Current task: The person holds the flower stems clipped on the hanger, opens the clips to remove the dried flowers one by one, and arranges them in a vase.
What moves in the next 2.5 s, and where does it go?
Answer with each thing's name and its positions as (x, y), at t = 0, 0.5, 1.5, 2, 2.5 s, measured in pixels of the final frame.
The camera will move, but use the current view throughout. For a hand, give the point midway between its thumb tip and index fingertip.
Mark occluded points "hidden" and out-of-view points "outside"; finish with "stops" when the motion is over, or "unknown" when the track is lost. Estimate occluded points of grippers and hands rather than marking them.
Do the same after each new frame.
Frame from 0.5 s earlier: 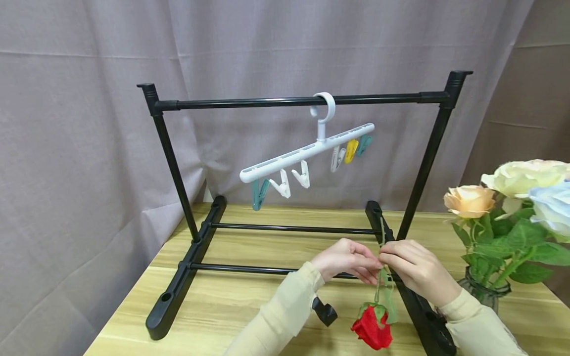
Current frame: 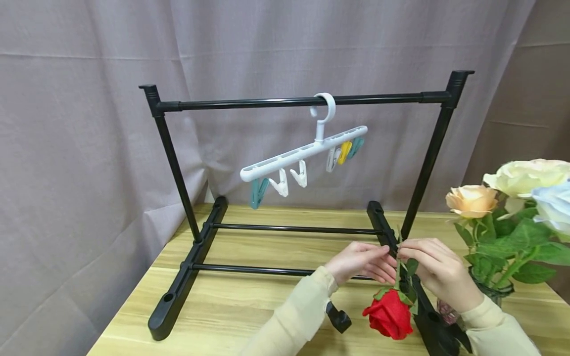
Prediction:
red rose with green stem: (394, 299) (426, 271) (491, 215) (488, 221) (472, 251)
left hand: (403, 258) (427, 268) (478, 291) stops

